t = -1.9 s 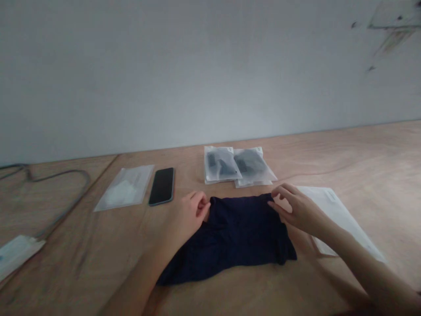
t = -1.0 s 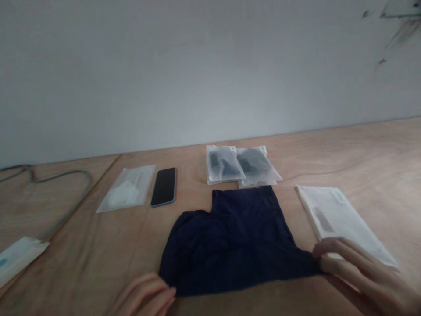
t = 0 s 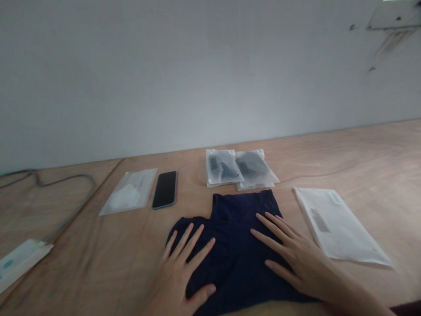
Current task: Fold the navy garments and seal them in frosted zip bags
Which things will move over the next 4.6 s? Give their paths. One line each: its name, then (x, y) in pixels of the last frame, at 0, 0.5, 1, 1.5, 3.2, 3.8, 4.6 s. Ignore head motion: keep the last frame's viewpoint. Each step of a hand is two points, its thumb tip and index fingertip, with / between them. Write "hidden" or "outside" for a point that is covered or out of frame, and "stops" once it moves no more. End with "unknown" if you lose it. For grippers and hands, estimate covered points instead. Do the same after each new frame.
navy underwear: (222, 169) (222, 169) (226, 180) (277, 235) (282, 244) (272, 235) (267, 235)
frosted zip bag: (223, 167) (221, 167) (226, 178) (274, 233) (278, 237) (271, 235) (270, 234)
left hand: (209, 280)/(215, 241) (223, 285)/(233, 272) (221, 287)/(232, 275) (231, 283)/(239, 272) (245, 200)/(241, 198) (260, 239)/(261, 246) (233, 239)/(227, 241)
right hand: (268, 261)/(253, 233) (235, 190)/(227, 173) (241, 191)/(226, 179) (318, 262)/(281, 240) (294, 288)/(278, 276) (281, 243)/(274, 213) (276, 243)/(271, 218)

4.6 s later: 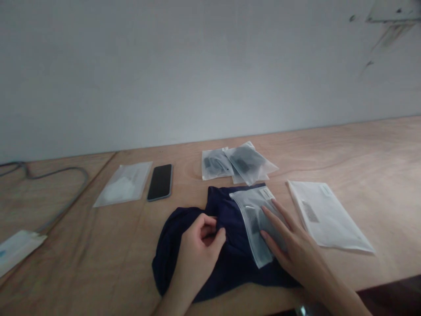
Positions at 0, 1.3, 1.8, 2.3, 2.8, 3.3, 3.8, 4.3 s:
navy underwear: (258, 224) (254, 221) (251, 222) (228, 236) (225, 239) (212, 241) (220, 237) (232, 235)
frosted zip bag: (260, 223) (316, 212) stops
left hand: (225, 229)/(219, 230) (270, 257)/(278, 249) (271, 264)/(277, 263) (194, 268)/(198, 251) (202, 262)/(210, 254) (141, 277)/(126, 258) (189, 223)/(197, 226) (205, 210)/(212, 210)
right hand: (267, 233)/(262, 209) (268, 205)/(255, 209) (274, 214)/(261, 213) (200, 215)/(195, 217) (211, 214)/(205, 213) (181, 220)/(170, 215) (270, 216)/(264, 218) (282, 206)/(275, 205)

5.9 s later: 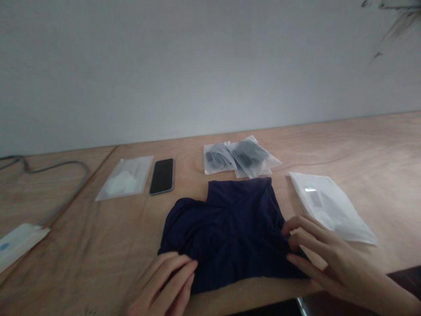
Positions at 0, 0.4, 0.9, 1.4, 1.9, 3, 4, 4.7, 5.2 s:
black underwear: (250, 154) (250, 154) (248, 154) (254, 159) (265, 207) (272, 207) (268, 224) (266, 224) (258, 215)
frosted zip bag: (253, 157) (253, 157) (251, 156) (256, 159) (265, 210) (273, 207) (270, 224) (267, 225) (279, 211)
left hand: (184, 276)/(200, 262) (207, 256)/(209, 218) (222, 265)/(230, 241) (227, 277)/(235, 257) (242, 251)/(246, 245) (261, 235)/(255, 245) unknown
right hand: (290, 257)/(285, 252) (256, 246)/(241, 217) (266, 177)/(253, 162) (268, 166)/(256, 156) (285, 238)/(265, 222) (284, 259)/(266, 239) (287, 281)/(266, 266) (276, 224)/(271, 203) (295, 211)/(282, 193)

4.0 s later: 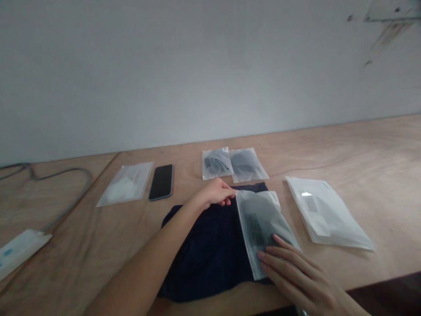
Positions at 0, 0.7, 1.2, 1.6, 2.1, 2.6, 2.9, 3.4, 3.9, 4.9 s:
black underwear: (263, 230) (262, 229) (254, 221) (269, 227) (267, 228) (243, 238) (244, 233) (225, 234) (218, 240) (232, 225)
frosted zip bag: (264, 230) (262, 230) (273, 216) (324, 206) (329, 207) stops
right hand: (281, 287)/(261, 272) (272, 230)/(266, 209) (290, 216)/(277, 198) (335, 201)/(327, 187) (277, 211)/(273, 215) (213, 212)/(211, 217) (227, 213)/(221, 205) (194, 211)/(191, 209) (201, 211)/(193, 204) (269, 195)/(276, 195)

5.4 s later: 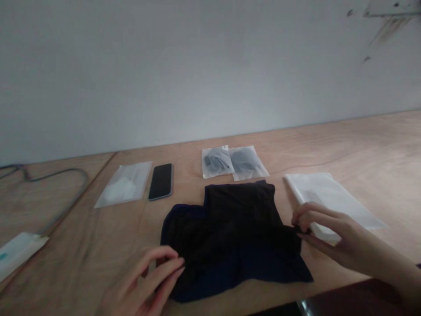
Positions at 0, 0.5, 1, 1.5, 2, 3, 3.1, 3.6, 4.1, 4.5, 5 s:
black underwear: (236, 231) (235, 251) (237, 248) stops
navy underwear: (216, 162) (216, 162) (216, 162) (215, 162) (216, 162) (260, 218) (261, 218) (260, 218) (256, 224) (256, 223) (256, 218)
frosted zip bag: (216, 162) (216, 162) (216, 162) (216, 162) (217, 162) (260, 213) (261, 213) (262, 214) (257, 221) (258, 222) (258, 216)
left hand: (174, 271)/(185, 264) (197, 283)/(209, 254) (215, 287)/(212, 228) (231, 283)/(237, 238) (229, 280)/(236, 239) (266, 255)/(266, 263) (270, 254)/(270, 265) (255, 234)/(252, 241) (231, 194)/(228, 196) (245, 229)/(241, 235) (246, 224)/(246, 209)
right hand: (303, 236)/(304, 239) (284, 256)/(279, 250) (254, 240)/(242, 214) (226, 175)/(221, 160) (220, 170)/(220, 162) (284, 248)/(271, 246) (282, 250)/(270, 248) (279, 257)/(266, 251) (276, 265)/(264, 261) (272, 221)/(267, 197) (269, 217)/(263, 196)

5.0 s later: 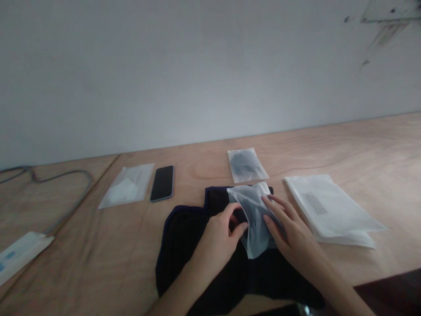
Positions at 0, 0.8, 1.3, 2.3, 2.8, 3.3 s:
navy underwear: (255, 219) (257, 217) (280, 229) (248, 237) (226, 249) (228, 246)
frosted zip bag: (257, 218) (287, 206) (327, 205) stops
left hand: (245, 226)/(245, 210) (246, 220)/(237, 207) (270, 248)/(276, 227) (223, 270)/(231, 250) unknown
right hand: (268, 218)/(262, 198) (302, 206)/(296, 194) (344, 206)/(334, 189) (237, 211)/(224, 210) (190, 232)/(186, 226) (221, 216)/(212, 213)

